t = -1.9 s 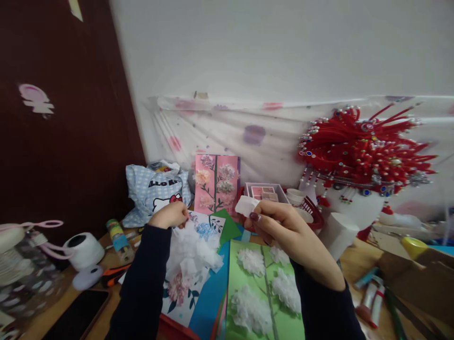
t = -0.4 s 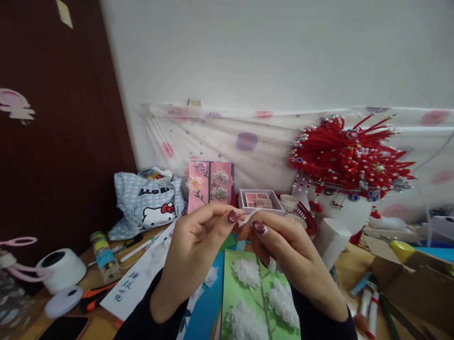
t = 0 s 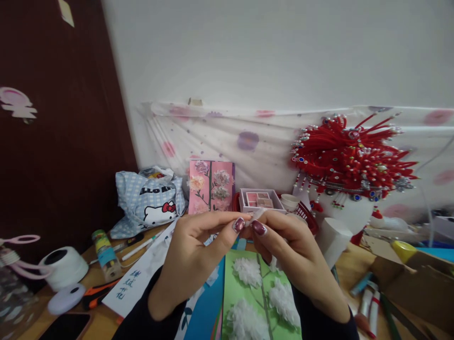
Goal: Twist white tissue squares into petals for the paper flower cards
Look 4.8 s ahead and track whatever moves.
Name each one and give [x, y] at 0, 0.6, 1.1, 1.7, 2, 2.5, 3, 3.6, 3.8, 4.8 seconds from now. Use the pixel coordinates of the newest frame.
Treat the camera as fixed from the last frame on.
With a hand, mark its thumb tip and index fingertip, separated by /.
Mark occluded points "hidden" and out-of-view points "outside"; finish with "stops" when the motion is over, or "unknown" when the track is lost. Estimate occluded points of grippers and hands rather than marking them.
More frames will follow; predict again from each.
stack of white tissue squares: [256, 215] [257, 215] [257, 216] [252, 213] [252, 216] [215, 229] [226, 231] [256, 248] [256, 304] [240, 316]
left hand: [238, 222]/[253, 218] [238, 226]/[252, 222] [239, 226]/[249, 222] [232, 214]/[237, 216] [239, 213]/[241, 216] [186, 213]/[185, 216] [185, 210]/[188, 211] [251, 259]/[250, 261] [258, 310]/[252, 313] [252, 334]/[233, 303]
right hand: [252, 221]/[255, 250] [252, 221]/[253, 248] [252, 221]/[255, 248] [256, 226]/[246, 245] [255, 229]/[254, 252] [225, 241]/[221, 255] [214, 208]/[208, 224] [246, 227]/[245, 226] [244, 264]/[240, 270] [240, 314]/[243, 314]

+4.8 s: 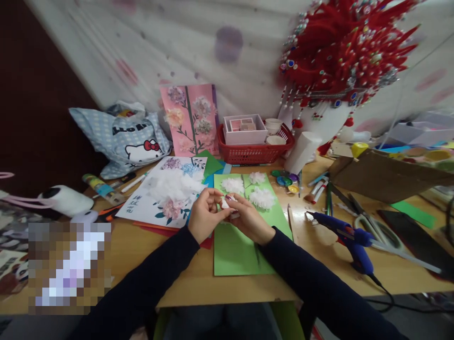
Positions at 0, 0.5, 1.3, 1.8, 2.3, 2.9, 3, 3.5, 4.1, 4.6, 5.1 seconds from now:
stack of white tissue squares: [226, 202] [230, 203] [237, 200] [237, 201] [231, 204] stops
white tissue square: hidden hidden [216, 192] [176, 178] hidden hidden hidden hidden hidden hidden hidden
left hand: [234, 209]/[220, 197] [223, 191]/[221, 203] [210, 188]/[207, 197] [191, 183]/[187, 182] [231, 204]/[221, 207] [228, 199]/[221, 206] [229, 201]/[223, 205] [229, 206]/[224, 205] [229, 209]/[225, 210] stops
right hand: [224, 199]/[228, 201] [230, 193]/[233, 199] [235, 189]/[236, 192] [233, 191]/[237, 197] [231, 192]/[232, 201] stops

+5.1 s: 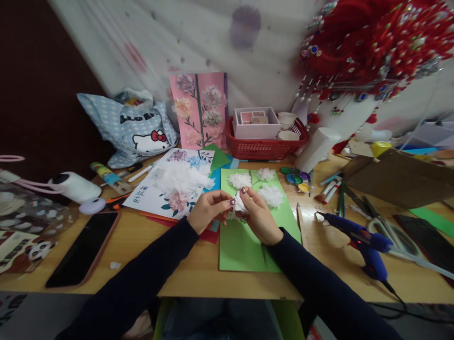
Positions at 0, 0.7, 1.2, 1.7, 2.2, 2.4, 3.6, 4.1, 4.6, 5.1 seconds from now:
stack of white tissue squares: [240, 201] [240, 201] [238, 205] [242, 206] [246, 202] [240, 204] [255, 202] hidden hidden hidden
white tissue square: hidden hidden hidden hidden hidden hidden [222, 197] [233, 204] stops
left hand: [238, 203]/[231, 204] [237, 204]/[233, 205] [233, 204]/[232, 202] [223, 194]/[222, 193] [182, 171]/[177, 168] [218, 186]/[213, 190] [224, 191]/[214, 194] [234, 201]/[221, 195] [241, 221]/[228, 201] [239, 218]/[228, 201]
right hand: [240, 189]/[242, 200] [240, 189]/[242, 199] [238, 192]/[232, 197] [240, 191]/[235, 196] [243, 189]/[237, 196] [240, 190]/[232, 196] [246, 185]/[242, 190] [239, 197]/[248, 211] [232, 208]/[236, 218] [232, 211]/[235, 218]

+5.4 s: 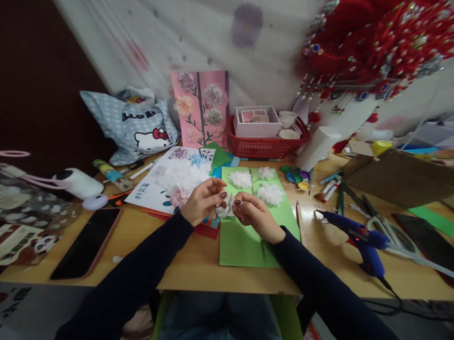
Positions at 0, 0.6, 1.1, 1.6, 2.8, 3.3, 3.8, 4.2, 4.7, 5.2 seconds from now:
stack of white tissue squares: hidden hidden hidden [258, 201] [244, 207] [244, 211] [245, 208] [243, 212] stops
white tissue square: [230, 203] [229, 198] [230, 207] [184, 169] hidden hidden hidden hidden hidden hidden
left hand: [230, 195]/[224, 189] [226, 192]/[221, 196] [229, 201]/[223, 202] [195, 173]/[191, 164] [241, 210]/[243, 205] [234, 208]/[242, 206] [237, 203]/[237, 207] [238, 203]/[239, 208] [233, 203]/[239, 206] [222, 188]/[224, 191]
right hand: [235, 202]/[238, 210] [236, 198]/[239, 207] [233, 198]/[237, 208] [252, 181]/[249, 192] [246, 179]/[232, 198] [245, 181]/[236, 199] [246, 180]/[235, 198] [240, 183]/[235, 203] [229, 204]/[235, 207] [235, 205]/[232, 203]

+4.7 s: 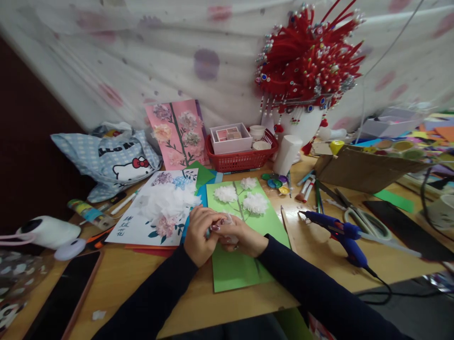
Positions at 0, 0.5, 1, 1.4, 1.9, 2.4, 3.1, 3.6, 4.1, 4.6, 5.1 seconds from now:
stack of white tissue squares: [227, 230] [230, 231] [227, 220] [235, 215] [236, 215] [235, 217] [237, 216] [235, 220] [233, 224] [231, 228] [230, 227]
left hand: [219, 222]/[225, 223] [206, 208]/[209, 210] [206, 205]/[206, 209] [216, 208]/[216, 210] [219, 211]/[217, 213] [221, 214]/[215, 220] [217, 211]/[211, 217] [214, 209]/[209, 213] [216, 207]/[211, 219] stops
right hand: [212, 225]/[220, 226] [220, 223]/[217, 222] [211, 224]/[215, 225] [215, 214]/[224, 219] [219, 210]/[226, 218] [218, 213]/[225, 221] [223, 208]/[228, 216] [226, 207]/[224, 220] [221, 210]/[230, 223] [210, 225]/[218, 230] [212, 225]/[220, 230]

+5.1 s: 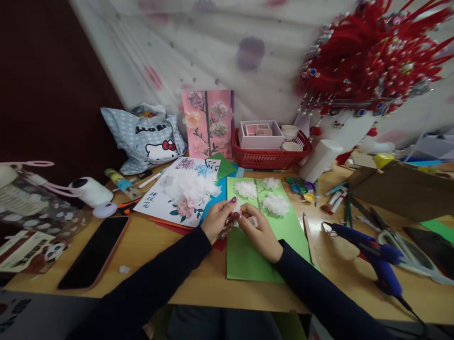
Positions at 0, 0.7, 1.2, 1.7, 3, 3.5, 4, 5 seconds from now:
stack of white tissue squares: [252, 221] hidden hidden hidden hidden [253, 219] [260, 217] [251, 216]
white tissue square: [237, 208] [236, 210] [236, 212] [236, 212] [237, 210] [236, 210] [225, 196] hidden
left hand: [240, 196]/[232, 213] [240, 196]/[232, 212] [240, 197]/[232, 213] [240, 197]/[232, 213] [242, 199]/[233, 213] [240, 203]/[234, 208] [227, 191]/[226, 199] [246, 214]/[247, 204]
right hand: [234, 215]/[241, 222] [238, 213]/[242, 222] [238, 214]/[241, 222] [238, 214]/[242, 222] [237, 213]/[242, 224] [238, 209]/[241, 222] [243, 207]/[242, 217] [254, 193]/[241, 209]

